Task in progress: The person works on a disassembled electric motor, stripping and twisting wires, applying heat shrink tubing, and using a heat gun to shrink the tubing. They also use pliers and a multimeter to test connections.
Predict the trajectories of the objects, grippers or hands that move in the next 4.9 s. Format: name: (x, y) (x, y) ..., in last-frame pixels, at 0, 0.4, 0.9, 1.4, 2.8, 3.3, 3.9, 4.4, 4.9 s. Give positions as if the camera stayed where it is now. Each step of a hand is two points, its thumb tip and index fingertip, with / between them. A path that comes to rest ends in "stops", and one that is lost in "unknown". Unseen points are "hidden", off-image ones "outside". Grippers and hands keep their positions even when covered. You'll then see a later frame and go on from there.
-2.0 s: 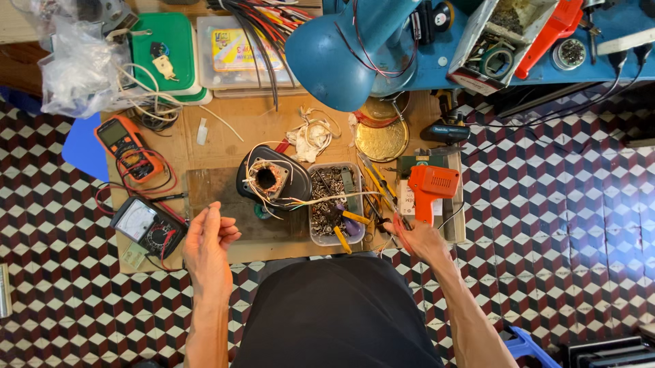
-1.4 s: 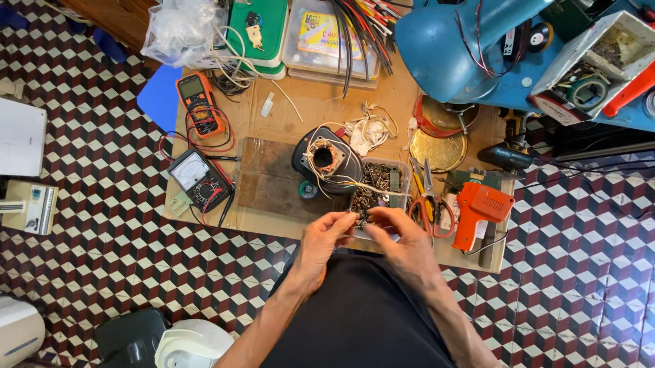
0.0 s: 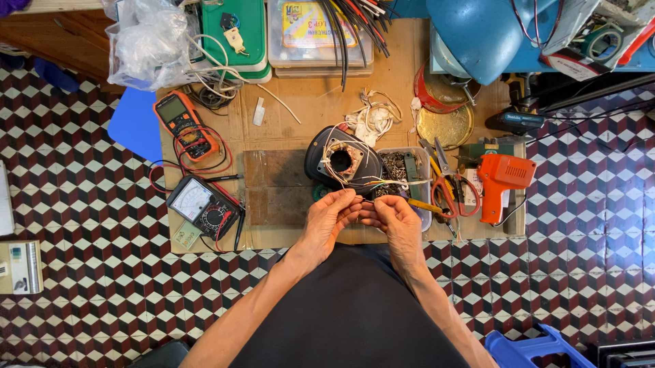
small piece of heat shrink tubing: (365, 200) (365, 200) (364, 200) (364, 199) (353, 196) (348, 190) (349, 197) (349, 198) hidden
left hand: (347, 192)/(352, 194) (347, 193)/(351, 194) (345, 192)/(350, 193) (345, 192)/(349, 193) (342, 190)/(346, 191) (338, 188)/(344, 191) (340, 184)/(348, 194) (342, 184)/(349, 195) (350, 206)/(353, 193)
right hand: (381, 202)/(375, 200) (381, 201)/(373, 199) (380, 200)/(372, 201) (380, 198)/(373, 200) (361, 199)/(359, 197) (349, 198)/(354, 189) (358, 203)/(354, 200) stops

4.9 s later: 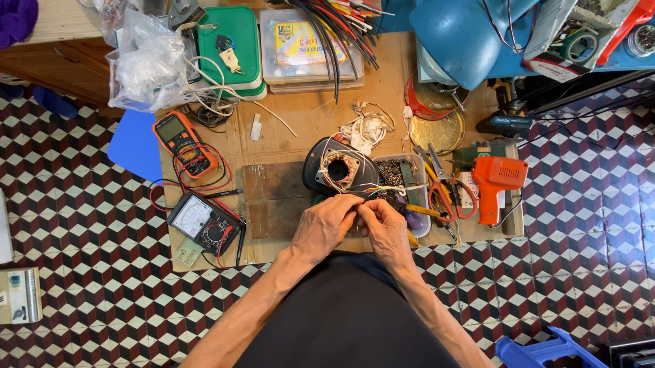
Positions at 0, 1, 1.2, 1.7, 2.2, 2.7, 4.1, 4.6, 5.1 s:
left hand: (351, 213)/(354, 200) (363, 192)/(359, 189) (361, 189)/(358, 187) (362, 186)/(362, 183) (360, 183)/(360, 184) (360, 181)/(361, 182) (362, 184)/(362, 184) (365, 190)/(362, 182) (363, 191)/(361, 191)
right hand: (360, 207)/(358, 212) (381, 198)/(381, 187) (381, 194)/(383, 189) (373, 189)/(376, 186) stops

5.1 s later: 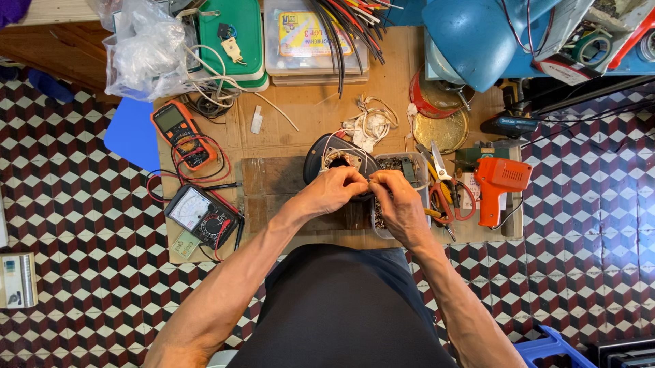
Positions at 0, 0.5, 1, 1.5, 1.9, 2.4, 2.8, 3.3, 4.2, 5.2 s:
left hand: (364, 187)/(362, 187) (365, 192)/(361, 186) (363, 180)/(360, 185) (364, 190)/(362, 181) (365, 190)/(363, 184) (366, 191)/(365, 187) (367, 190)/(366, 186) (370, 193)/(367, 190) stops
right hand: (374, 186)/(376, 181) (373, 187)/(375, 186) (375, 188)/(376, 188) (374, 184)/(374, 189) (375, 185)/(375, 187) (377, 193)/(380, 188) (375, 194)/(378, 185) (383, 193)/(378, 193) (384, 198)/(382, 194) (384, 189)/(377, 194)

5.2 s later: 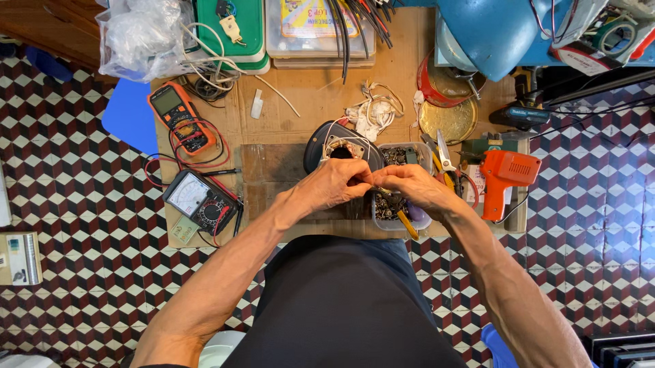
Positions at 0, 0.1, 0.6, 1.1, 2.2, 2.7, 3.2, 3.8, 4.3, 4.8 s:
right hand: (381, 181)/(373, 185) (378, 181)/(372, 188) (378, 187)/(377, 187) (375, 193)/(381, 180) (374, 188)/(379, 176) (371, 188)/(374, 182) (384, 190)/(395, 166) (370, 189)/(373, 179) (369, 187)/(372, 182) (375, 190)/(380, 182)

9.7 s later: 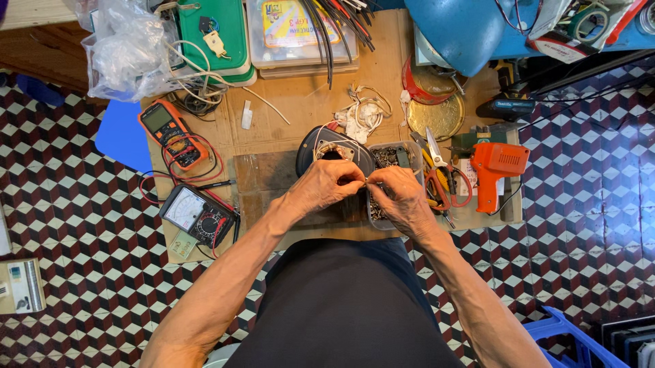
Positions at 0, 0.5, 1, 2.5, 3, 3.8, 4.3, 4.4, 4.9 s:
electric motor stator with lead wires: (333, 155) (333, 156) (332, 157) (332, 160) (350, 159) (367, 158) (359, 160) stops
left hand: (361, 186)/(358, 180) (361, 187)/(359, 181) (362, 187)/(361, 181) (355, 185)/(351, 182) (370, 181)/(361, 184) (390, 185)/(386, 179) stops
right hand: (369, 188)/(371, 181) (371, 189)/(373, 182) (370, 190)/(371, 184) (477, 184)/(496, 185) (482, 186)/(484, 187) (439, 185)/(433, 177) (400, 180)/(394, 179) (398, 176)/(394, 181) (394, 175)/(399, 183)

